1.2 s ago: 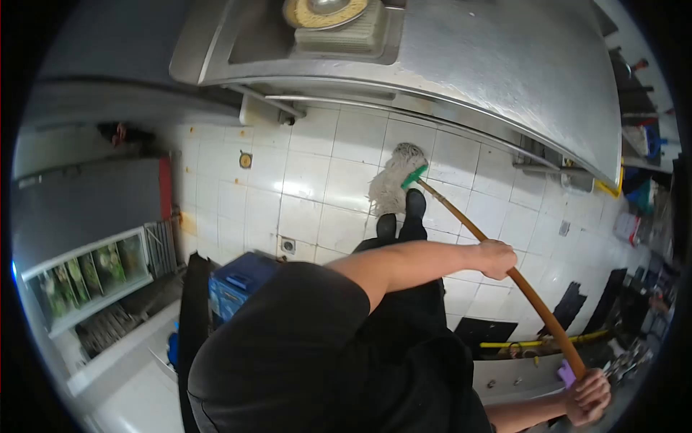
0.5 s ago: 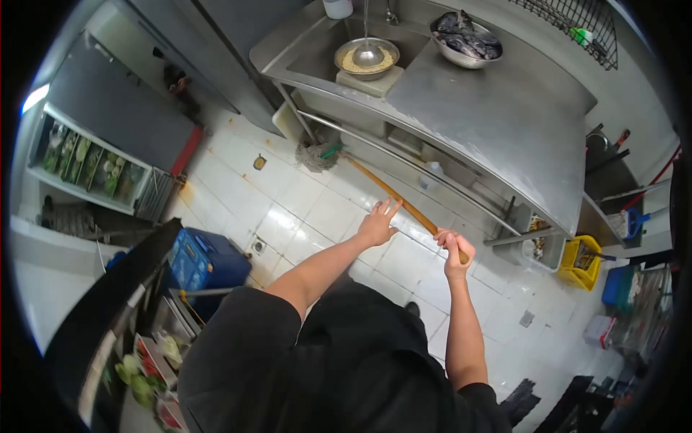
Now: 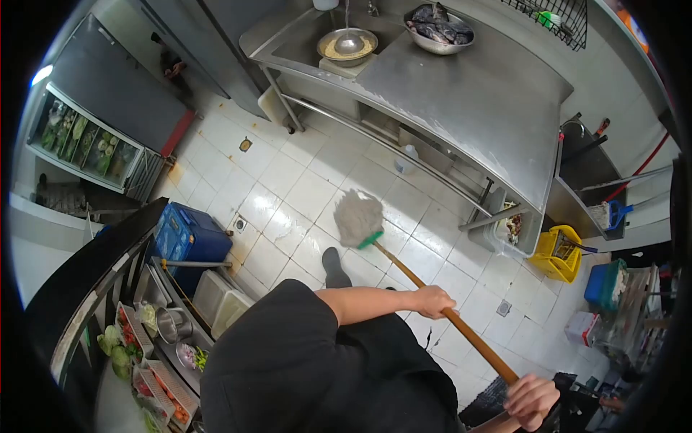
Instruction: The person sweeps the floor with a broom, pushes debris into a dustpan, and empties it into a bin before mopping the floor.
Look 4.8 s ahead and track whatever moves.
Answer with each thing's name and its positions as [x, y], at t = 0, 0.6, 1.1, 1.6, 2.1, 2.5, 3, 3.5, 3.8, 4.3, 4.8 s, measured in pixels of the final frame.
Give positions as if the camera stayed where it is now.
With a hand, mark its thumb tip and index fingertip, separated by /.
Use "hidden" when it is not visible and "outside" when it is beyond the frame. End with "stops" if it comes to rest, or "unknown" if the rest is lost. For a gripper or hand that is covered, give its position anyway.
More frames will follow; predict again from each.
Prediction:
string mop with wooden handle: [409, 275] [336, 141] [294, 136] [384, 214] [395, 199] [350, 182] [346, 174] [430, 272] [435, 298] [279, 219] [273, 228]
left hand: [452, 309]/[442, 303] [348, 202]/[344, 174] [266, 320]/[260, 325] [367, 250]/[357, 230] [418, 232]/[409, 231] [386, 228]/[373, 225] [360, 217]/[366, 207] [463, 288]/[459, 275] [474, 303]/[470, 301] [310, 237]/[299, 221] [298, 320]/[290, 308]
right hand: [528, 411]/[523, 408] [355, 178]/[355, 185] [301, 177]/[309, 183] [421, 306]/[431, 314] [406, 283]/[409, 287] [335, 265]/[345, 280] [328, 245]/[337, 251] [526, 393]/[538, 389] [596, 378]/[586, 382] [310, 228]/[310, 234] [316, 231]/[320, 237]

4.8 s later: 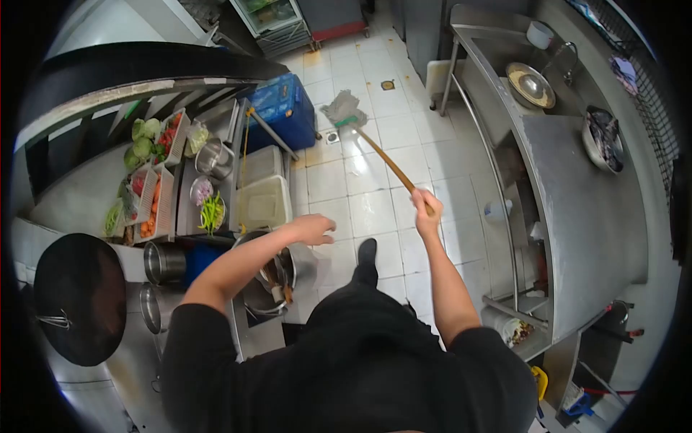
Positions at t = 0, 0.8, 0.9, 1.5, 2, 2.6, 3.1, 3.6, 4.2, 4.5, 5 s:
string mop with wooden handle: [386, 159] [367, 204] [352, 191] [424, 260] [418, 127] [439, 202] [463, 343] [359, 248] [387, 270] [381, 278] [366, 293]
left hand: [332, 243]/[334, 230] [388, 231]/[388, 215] [375, 223]/[375, 207] [459, 270]/[450, 271] [432, 173]/[428, 159] [426, 248]/[423, 226] [492, 367]/[492, 364] [387, 267]/[385, 256] [443, 300]/[444, 298] [425, 309]/[429, 307] [389, 293]/[384, 290]
right hand: [416, 192]/[414, 199] [426, 270]/[420, 273] [400, 250]/[399, 257] [524, 386]/[531, 374] [420, 161]/[421, 164] [457, 284]/[465, 291] unknown

